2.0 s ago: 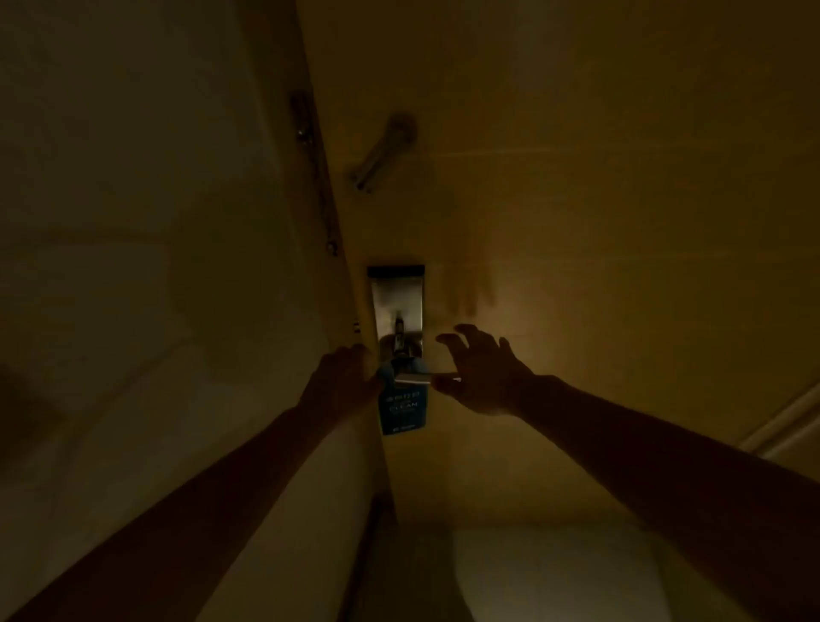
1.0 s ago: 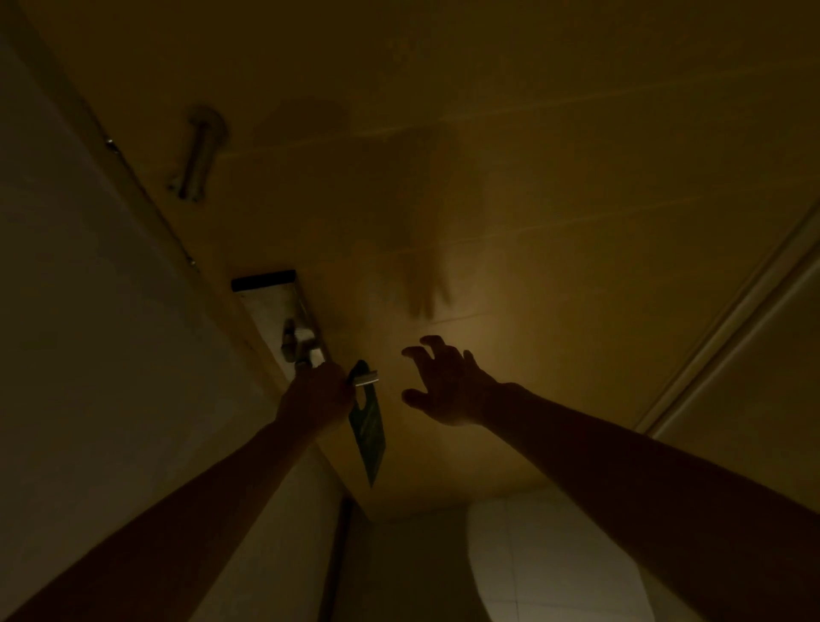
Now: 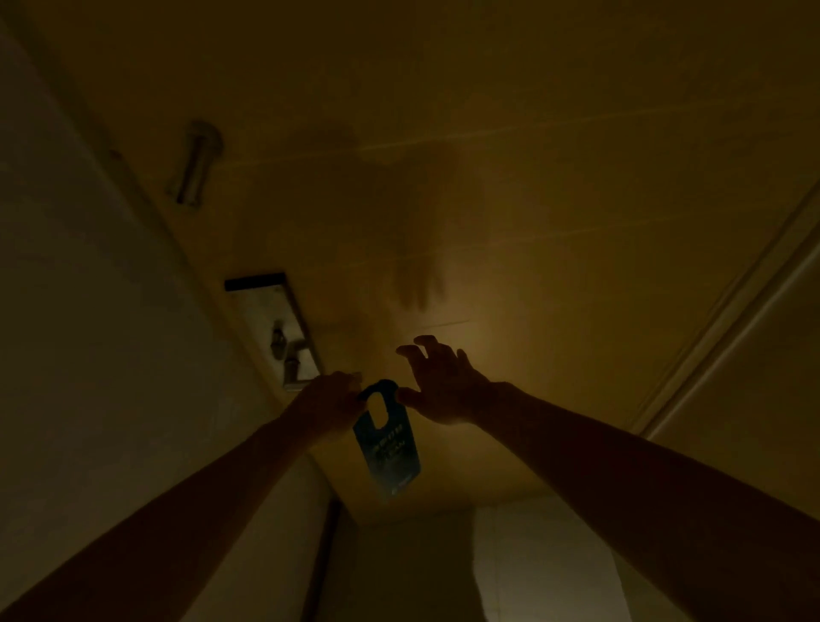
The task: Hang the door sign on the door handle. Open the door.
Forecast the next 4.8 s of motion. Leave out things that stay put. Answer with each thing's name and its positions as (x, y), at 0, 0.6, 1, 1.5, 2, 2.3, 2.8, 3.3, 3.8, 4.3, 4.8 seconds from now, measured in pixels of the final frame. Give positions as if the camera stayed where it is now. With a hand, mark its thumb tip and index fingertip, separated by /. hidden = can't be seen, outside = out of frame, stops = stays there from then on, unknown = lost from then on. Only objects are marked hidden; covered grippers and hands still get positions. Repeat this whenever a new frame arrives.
blue and yellow door hanger sign: (387, 439) (224, 507) (208, 521) outside outside outside outside outside outside outside outside
wooden door with metal lever handles: (448, 231) (421, 255) (429, 264) (439, 300) (518, 361) (568, 420) (783, 583) outside outside outside outside
left hand: (364, 394)/(352, 411) (211, 465)/(195, 484) (190, 485)/(174, 504) (132, 616)/outside outside outside outside outside outside outside outside
right hand: (397, 390)/(401, 343) (286, 420)/(303, 379) (294, 429)/(302, 384) (307, 523)/(318, 464) outside outside outside unknown

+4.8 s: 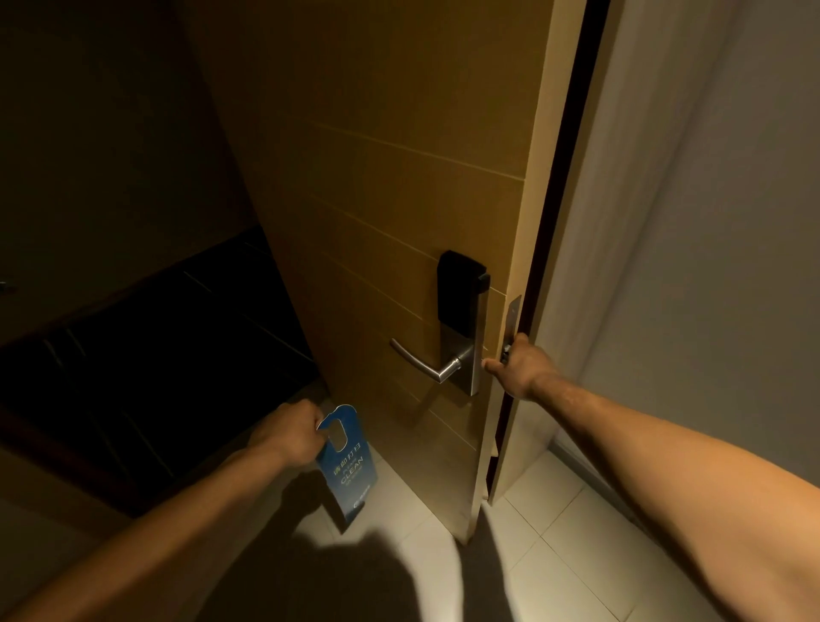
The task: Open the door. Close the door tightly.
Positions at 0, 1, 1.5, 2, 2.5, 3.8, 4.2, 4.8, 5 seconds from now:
blue and yellow door hanger sign: (347, 462) (361, 442) (331, 400) (362, 362) (371, 365) (424, 433) (446, 414) (411, 419) (411, 419)
wooden door with metal lever handles: (397, 224) (395, 224) (368, 209) (378, 215) (368, 229) (392, 226) (389, 229) (326, 109) (304, 35)
left hand: (325, 430)/(324, 437) (338, 410)/(337, 415) (334, 360)/(334, 368) (367, 335)/(365, 344) (381, 343)/(380, 347) (461, 374)/(447, 388) (465, 367)/(454, 368) (445, 235)/(424, 259) (451, 149)/(427, 177)
right hand: (485, 360)/(508, 341) (473, 372)/(491, 393) (404, 371)/(428, 333) (412, 396)/(440, 351) (423, 406)/(450, 362) (461, 402)/(495, 348) (470, 396)/(499, 346) (480, 260)/(507, 213) (489, 183)/(534, 127)

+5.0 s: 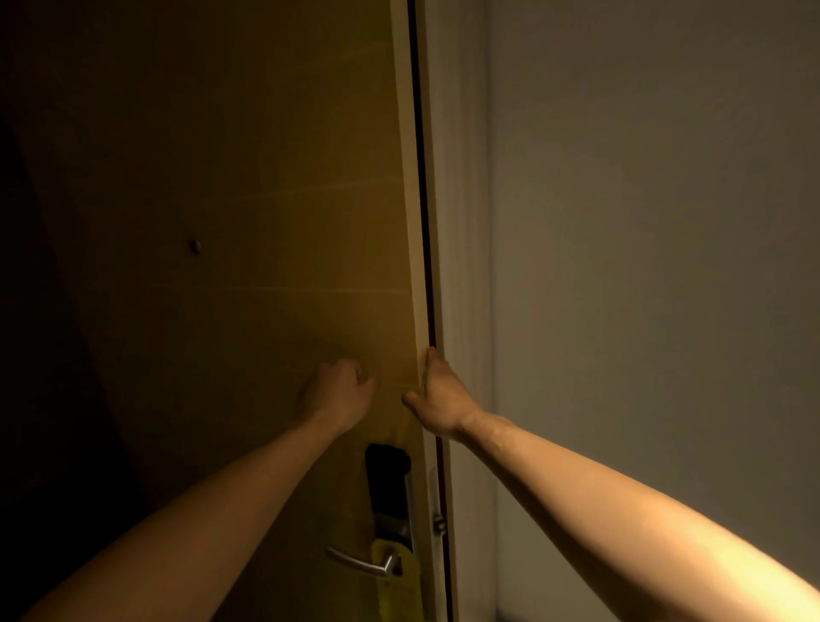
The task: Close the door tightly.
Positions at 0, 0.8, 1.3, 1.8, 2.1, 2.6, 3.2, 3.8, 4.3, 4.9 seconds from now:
wooden door with metal lever handles: (256, 321) (257, 300) (267, 330) (129, 400) outside outside outside outside outside outside
left hand: (368, 373)/(357, 395) (373, 333)/(361, 324) (341, 350)/(297, 321) (141, 398)/(64, 360) outside unknown
right hand: (400, 391)/(416, 351) (399, 337)/(421, 309) (368, 339)/(379, 332) (141, 415)/(181, 428) outside outside outside outside outside outside

